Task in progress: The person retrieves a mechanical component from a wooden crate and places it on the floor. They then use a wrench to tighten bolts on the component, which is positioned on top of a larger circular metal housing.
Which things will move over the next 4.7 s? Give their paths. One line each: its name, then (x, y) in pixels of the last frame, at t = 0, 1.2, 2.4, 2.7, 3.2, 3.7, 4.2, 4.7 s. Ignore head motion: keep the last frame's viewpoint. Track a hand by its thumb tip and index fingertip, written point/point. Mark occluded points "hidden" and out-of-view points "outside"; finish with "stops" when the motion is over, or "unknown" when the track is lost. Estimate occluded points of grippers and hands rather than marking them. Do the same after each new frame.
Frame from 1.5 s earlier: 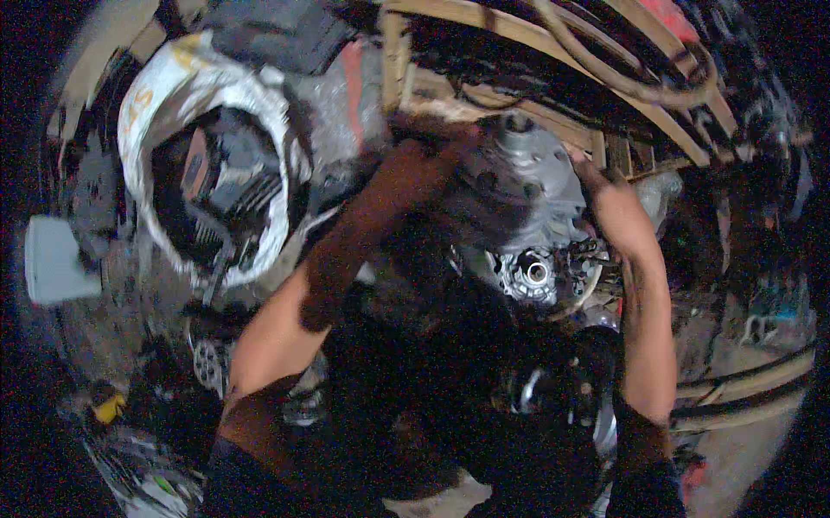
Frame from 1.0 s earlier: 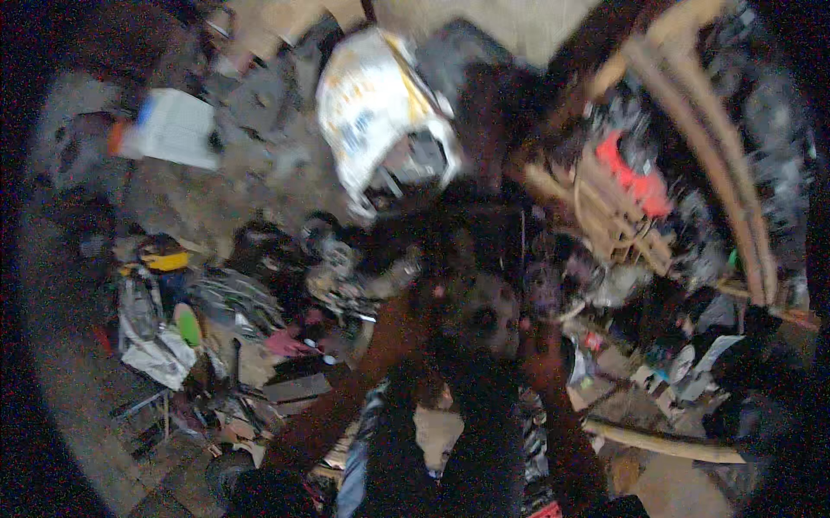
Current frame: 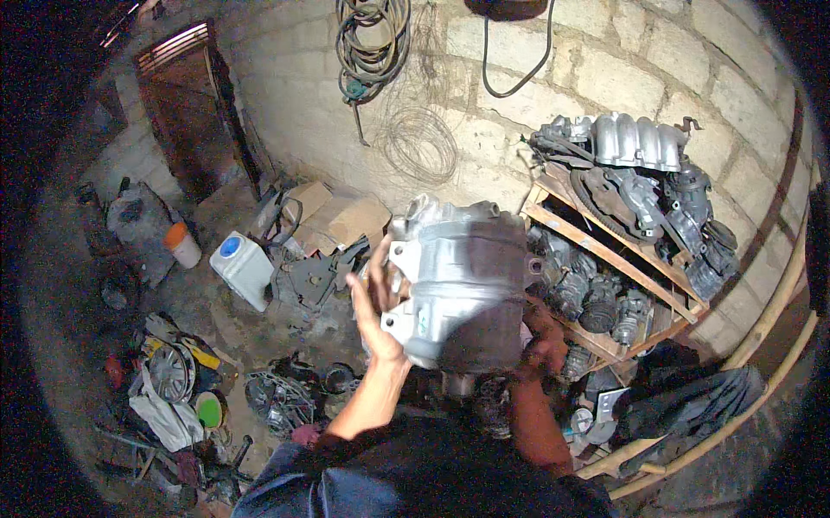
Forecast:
silver metal compressor: (460, 287) (382, 331) (390, 468) (349, 494) outside (266, 513) (254, 463) (275, 447)
left hand: (335, 284)/(385, 251) (329, 287)/(362, 283) (356, 474)/(351, 469) (327, 511)/(314, 500) outside/(256, 507) (230, 512)/(242, 500) (224, 467)/(222, 453) (250, 435)/(256, 427)

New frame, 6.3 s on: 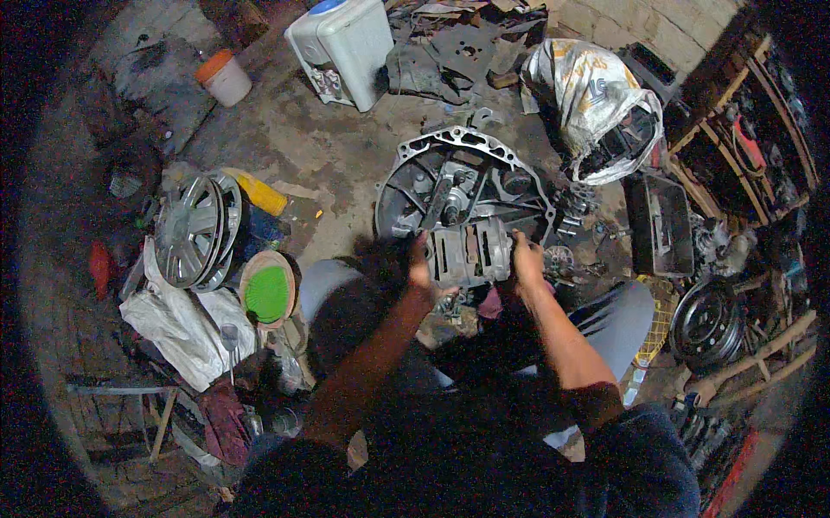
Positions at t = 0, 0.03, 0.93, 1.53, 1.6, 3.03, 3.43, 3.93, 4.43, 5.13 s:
silver metal compressor: (468, 253) (468, 252) (487, 246) (475, 247) (476, 245) (467, 246) stops
maroon rag: (490, 304) (490, 304) (490, 304) (523, 290) (524, 290) (503, 326) (502, 330) (485, 342) stops
dark plastic bottle: hidden hidden hidden hidden hidden hidden hidden hidden (513, 304) (533, 303)
left hand: (423, 233)/(446, 240) (423, 232)/(446, 238) (467, 228)/(443, 222) (435, 233)/(423, 226) (435, 233)/(425, 228) (423, 228)/(411, 227) (426, 227)/(421, 229) (424, 230)/(419, 229) (426, 229)/(417, 227) (424, 231)/(413, 231)
right hand: (517, 230)/(520, 242) (517, 229)/(520, 241) (537, 250)/(535, 240) (504, 308)/(510, 286) (504, 310)/(509, 294) (493, 303)/(510, 289) (502, 330)/(515, 322) (511, 357)/(524, 343) (509, 307)/(523, 314) (525, 292)/(526, 301)

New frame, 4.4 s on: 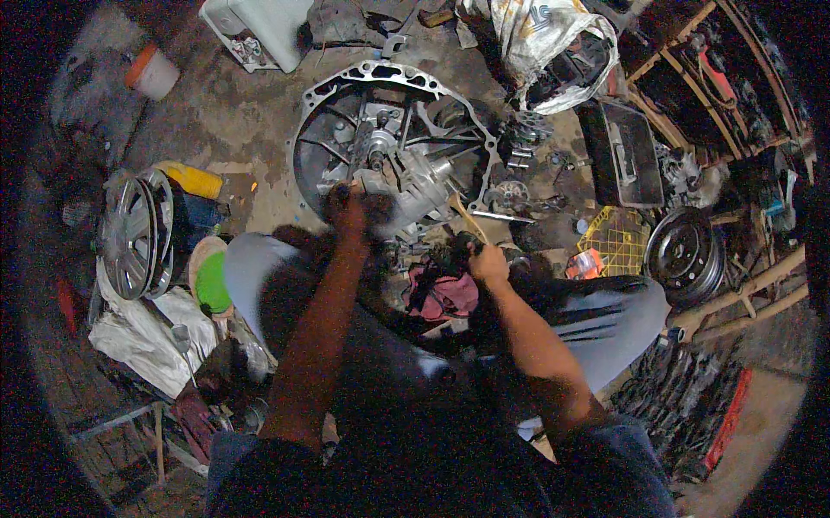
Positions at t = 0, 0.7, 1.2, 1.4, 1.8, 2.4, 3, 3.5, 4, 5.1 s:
silver metal compressor: (402, 189) (402, 192) (401, 190) (400, 190) (400, 189) (408, 193) (406, 194) (400, 202) (395, 232) (388, 244)
maroon rag: (444, 294) (444, 294) (460, 266) (463, 263) (464, 261) (408, 245) stops
dark plastic bottle: (469, 249) (492, 245) hidden hidden hidden (508, 251) (504, 245) stops
left hand: (356, 181)/(348, 181) (353, 184)/(343, 186) (352, 185)/(346, 185) (352, 183)/(344, 183) (352, 181)/(345, 183) (362, 184)/(354, 184) (359, 184)/(355, 187) (352, 189)/(372, 183) (345, 218)/(351, 211) (338, 224)/(336, 219)
right hand: (464, 252)/(481, 257) (482, 234)/(484, 243) (502, 233)/(475, 236) (500, 228)/(470, 235) (497, 229)/(478, 232) (516, 226)/(516, 237) (453, 161)/(471, 144) (413, 162)/(434, 162) (416, 221)/(442, 197) (417, 219)/(449, 212)

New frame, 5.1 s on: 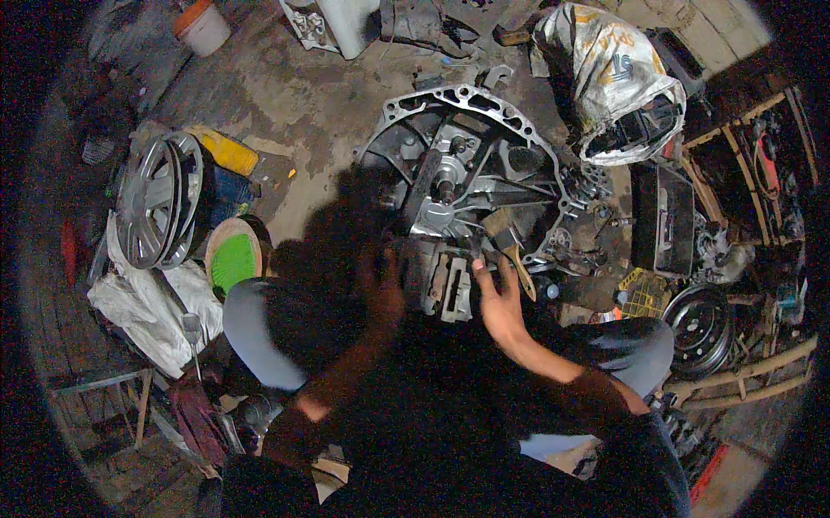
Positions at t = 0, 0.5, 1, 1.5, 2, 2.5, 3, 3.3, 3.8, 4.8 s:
silver metal compressor: (438, 281) (438, 263) (422, 260) (402, 273) (403, 277) (405, 267) (403, 266) (407, 271) (414, 268) (452, 235)
left hand: (390, 250)/(387, 241) (391, 242)/(383, 231) (377, 242)/(373, 235) (351, 238)/(350, 235) (344, 234)/(341, 232) (342, 233)/(339, 231) (346, 230)/(341, 230) (350, 231)/(347, 228) (356, 221)/(352, 226) (396, 195)/(393, 199)
right hand: (476, 265)/(503, 257) (477, 247)/(503, 240) (451, 270)/(487, 233) (425, 313)/(441, 263) (459, 251)/(468, 240) (433, 230)/(440, 213) (440, 221)/(447, 207) (446, 214)/(448, 200) (456, 241)/(472, 224) (491, 204)/(498, 205)

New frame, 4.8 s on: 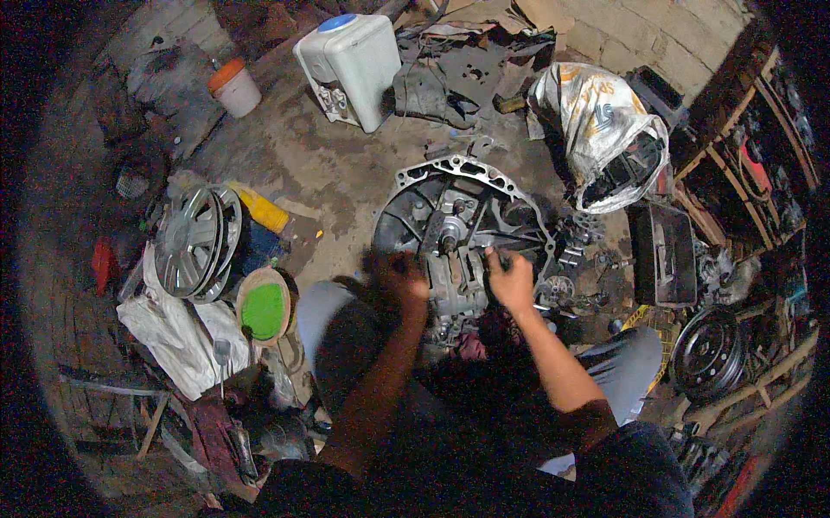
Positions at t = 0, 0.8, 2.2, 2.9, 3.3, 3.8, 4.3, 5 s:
dark plastic bottle: (547, 339) (547, 339) (547, 339) hidden hidden (551, 328) (542, 332) (691, 241)
thin metal rod tool: hidden hidden hidden (467, 290) (496, 277) (474, 249) (427, 251) (370, 236)
left hand: (410, 251)/(407, 255) (398, 250)/(416, 254) (382, 234)/(423, 242) (427, 252)/(426, 249) (481, 285)/(485, 274) (460, 251)/(458, 242) (421, 253)/(417, 243) (384, 263)/(379, 253)
right hand: (487, 252)/(494, 254) (475, 282)/(482, 263) (486, 266)/(503, 252) (488, 304)/(489, 292) (513, 277)/(517, 266) (542, 330)/(561, 299) (536, 332)/(549, 314) (714, 235)/(746, 217)

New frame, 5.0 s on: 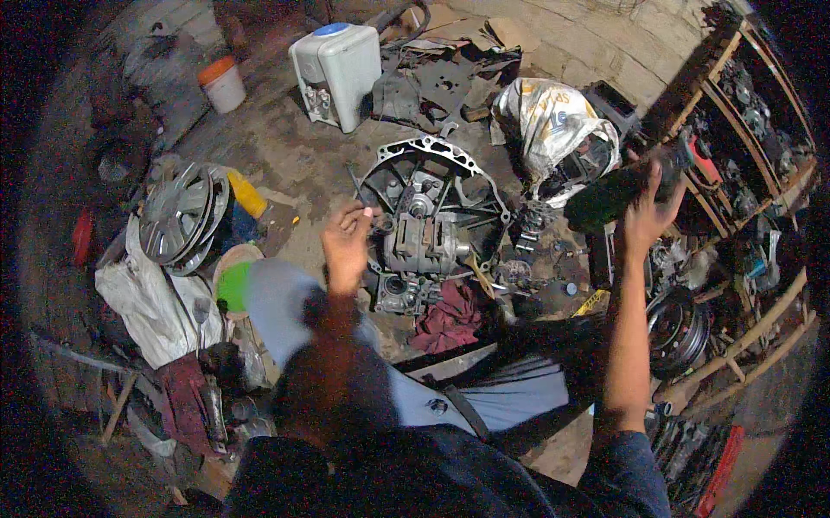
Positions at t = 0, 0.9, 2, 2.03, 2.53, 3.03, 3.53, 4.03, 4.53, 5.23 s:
dark plastic bottle: (622, 190) (529, 215) (479, 235) (481, 235) (481, 232) (499, 236) (513, 234) (528, 227) (523, 228) (512, 191)
thin metal rod tool: (357, 189) (386, 146) (384, 197) (384, 197) (385, 199) (392, 192) (394, 189) (397, 184) (394, 181) (402, 173)
left hand: (367, 211)/(362, 206) (386, 167)/(381, 159) (380, 215)/(377, 209) (380, 215)/(377, 208) (383, 214)/(382, 206) (391, 210)/(389, 200) (394, 205)/(390, 196) (403, 200)/(400, 191) (401, 196)/(398, 189) (399, 188)/(401, 179)
right hand: (639, 179)/(662, 157) (511, 201)/(520, 169) (446, 245)/(463, 222) (448, 245)/(464, 222) (452, 246)/(468, 222) (475, 233)/(480, 225) (476, 219)/(477, 216) (479, 216)/(480, 213) (471, 236)/(478, 219) (449, 198)/(452, 198)

